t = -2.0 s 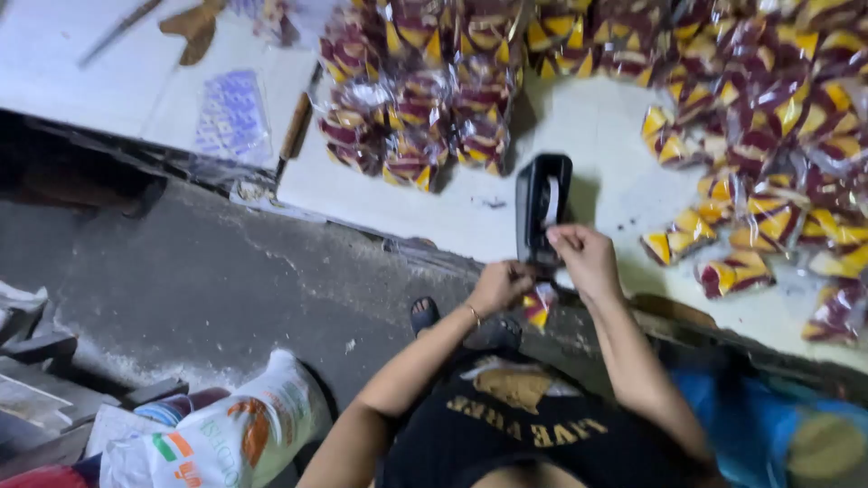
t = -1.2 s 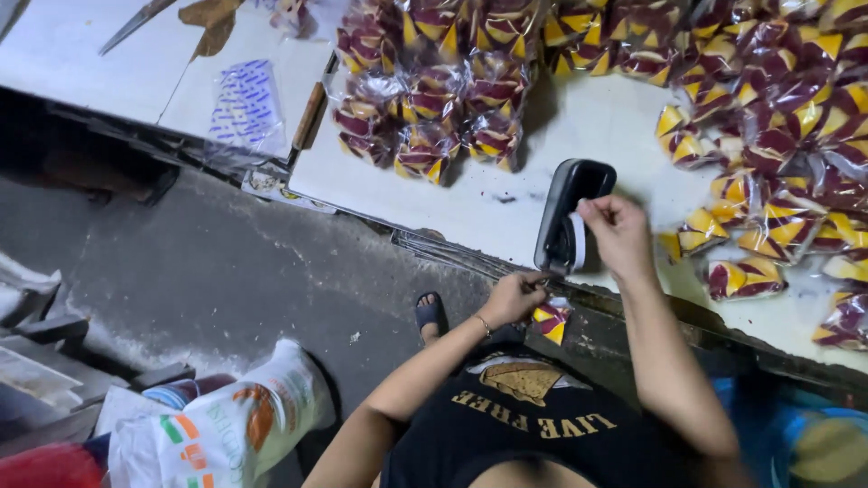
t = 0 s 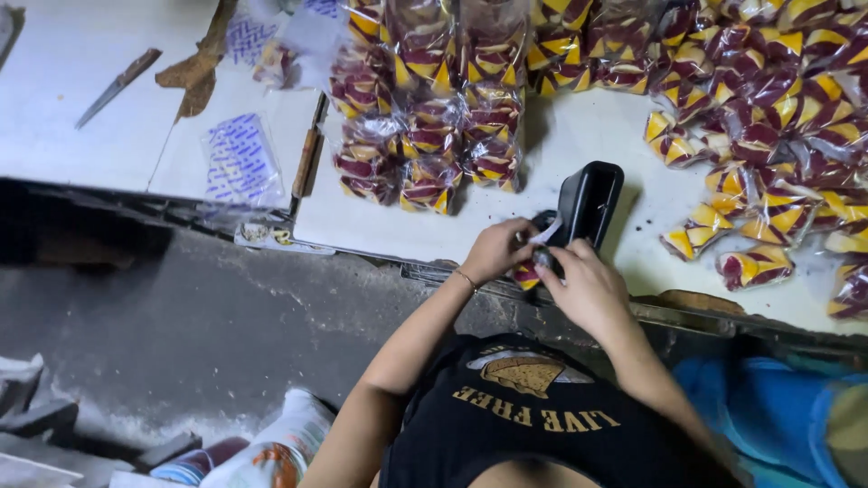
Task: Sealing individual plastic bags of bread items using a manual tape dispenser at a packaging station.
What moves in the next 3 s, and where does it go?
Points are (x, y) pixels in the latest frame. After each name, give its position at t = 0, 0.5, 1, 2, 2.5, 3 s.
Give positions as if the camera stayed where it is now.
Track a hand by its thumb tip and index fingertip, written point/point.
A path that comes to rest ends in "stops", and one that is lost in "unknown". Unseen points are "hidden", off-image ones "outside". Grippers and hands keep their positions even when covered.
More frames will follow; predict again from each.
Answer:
empty white tape core: (545, 228) (525, 219) (528, 220) (674, 355) (742, 355) (812, 355)
black tape spool hub: (542, 224) (525, 217) (528, 218) (577, 331) (633, 338) (681, 344)
bag of purple-yellow bread: (526, 274) (490, 252) (439, 228) (420, 217) stops
left hand: (537, 248)/(537, 234) (477, 230)/(484, 214) (419, 203)/(416, 192) (582, 322)/(583, 310) unknown
right hand: (538, 272)/(550, 256) (517, 295)/(518, 286) (516, 243)/(521, 235) (672, 354)/(668, 338) unknown

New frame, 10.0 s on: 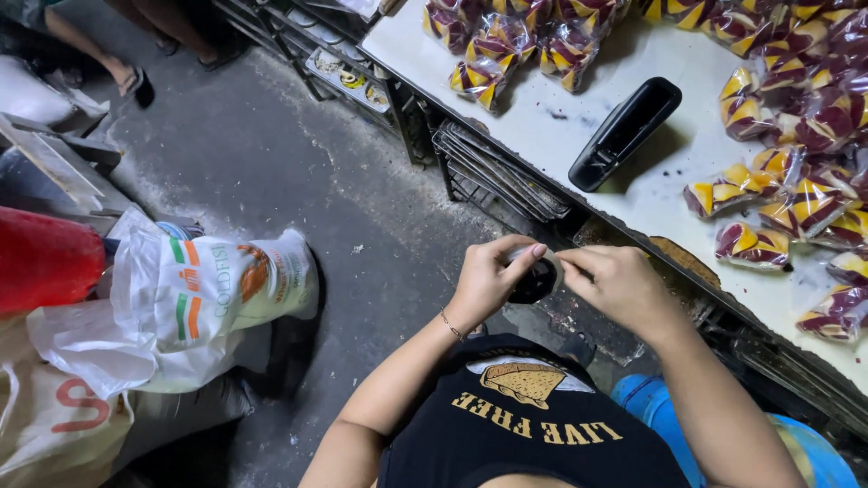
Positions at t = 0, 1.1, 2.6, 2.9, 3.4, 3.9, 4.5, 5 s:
clear tape roll: (533, 274) (650, 103) (634, 122) stops
left hand: (541, 247)/(542, 243) (666, 111)/(650, 99) (531, 143)/(533, 151) (445, 138)/(446, 145) (484, 61)/(497, 57) (420, 264)/(435, 252) (425, 305)/(423, 298) (433, 303)/(428, 304)
right hand: (564, 264)/(556, 260) (676, 76)/(671, 76) (588, 188)/(585, 187) (583, 225)/(579, 240) (614, 346)/(632, 338) (841, 392)/(808, 389) outside/(864, 413) unknown

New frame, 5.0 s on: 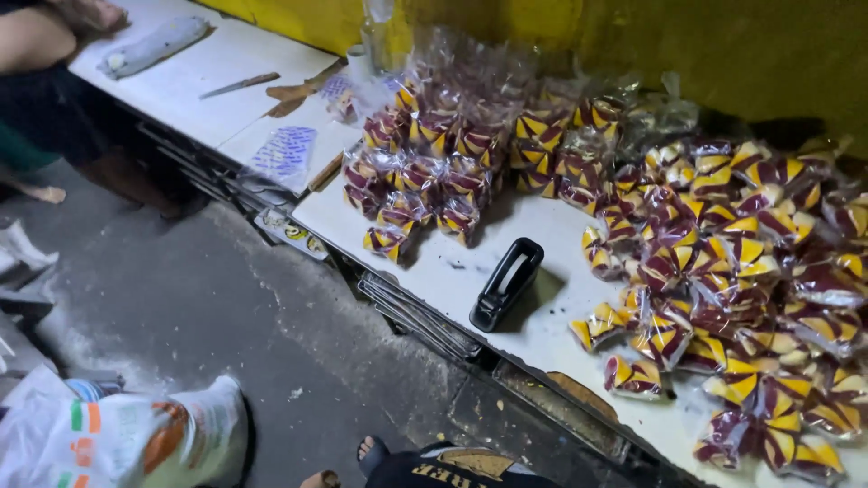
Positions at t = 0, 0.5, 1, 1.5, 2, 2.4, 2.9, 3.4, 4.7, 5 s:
bag of purple-yellow bread: (388, 241) (388, 241) (388, 241) (374, 234) (389, 261) (410, 313) (445, 371) (446, 346) (364, 163) (372, 160)
bag of purple-yellow bread: hidden hidden hidden hidden hidden hidden hidden hidden (519, 282) (378, 202)
left hand: (352, 459)/(349, 459) (384, 432)/(382, 423) (370, 364)/(358, 377) (353, 222)/(358, 221) (387, 259)/(391, 249) (411, 300)/(411, 301) (443, 346)/(438, 351) (436, 324)/(437, 306) (345, 162)/(349, 154) (372, 195)/(370, 196)

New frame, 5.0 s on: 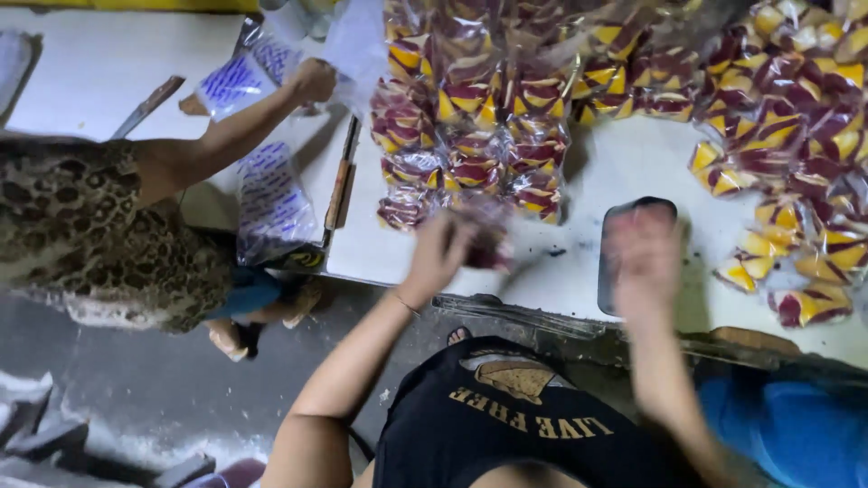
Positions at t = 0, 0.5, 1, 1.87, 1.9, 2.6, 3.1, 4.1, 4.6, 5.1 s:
bag of purple-yellow bread: (481, 237) (568, 346) (630, 395) (632, 366) (633, 364) (609, 326) (395, 108) (406, 94) stops
bag of purple-yellow bread: hidden hidden hidden hidden hidden hidden (779, 172) (613, 358) (629, 387) (643, 379)
left hand: (471, 231)/(466, 231) (586, 312)/(577, 322) (642, 384)/(641, 370) (625, 347)/(615, 338) (625, 345)/(614, 335) (598, 320)/(594, 318) (376, 104)/(356, 99) (630, 348)/(626, 342) (647, 380)/(629, 355) (630, 360)/(617, 359)
right hand: (674, 222)/(638, 229) (584, 338)/(588, 333) (642, 388)/(639, 351) (641, 283)/(644, 281) (636, 280)/(638, 279) (616, 308)/(622, 273) (813, 201)/(796, 186) (646, 326)/(631, 312) (641, 369)/(630, 355) (629, 337)/(648, 315)

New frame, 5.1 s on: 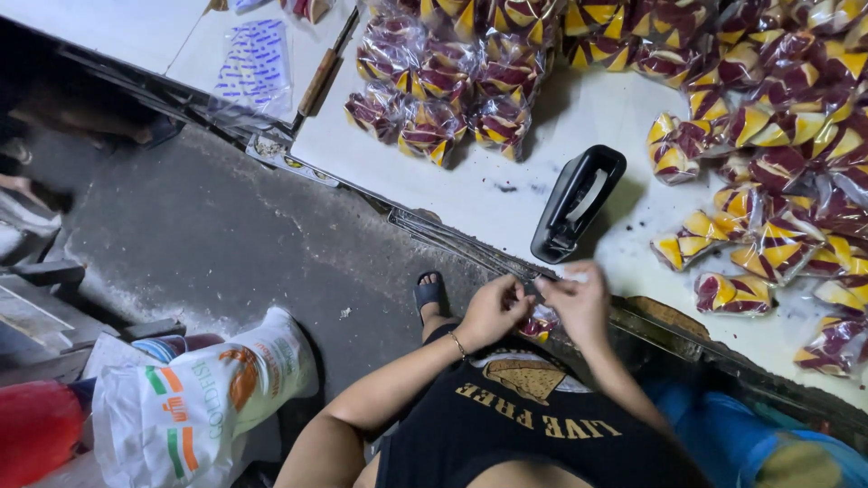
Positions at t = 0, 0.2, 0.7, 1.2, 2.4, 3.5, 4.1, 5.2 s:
bag of purple-yellow bread: (538, 323) (534, 306) (509, 263) (498, 225) hidden hidden hidden hidden
bag of purple-yellow bread: hidden hidden hidden hidden (520, 297) (529, 316) (498, 252) hidden
left hand: (532, 302)/(521, 299) (530, 285)/(519, 280) (506, 235)/(503, 226) (505, 190)/(515, 176) (519, 296)/(516, 281) (526, 292)/(522, 280) (495, 225)/(500, 214) (545, 116)/(544, 120)
right hand: (539, 281)/(566, 268) (560, 227)/(565, 229) (517, 254)/(523, 248) (468, 223)/(521, 199) (523, 287)/(515, 278) (530, 292)/(547, 309) (534, 255)/(540, 253) (681, 160)/(647, 154)

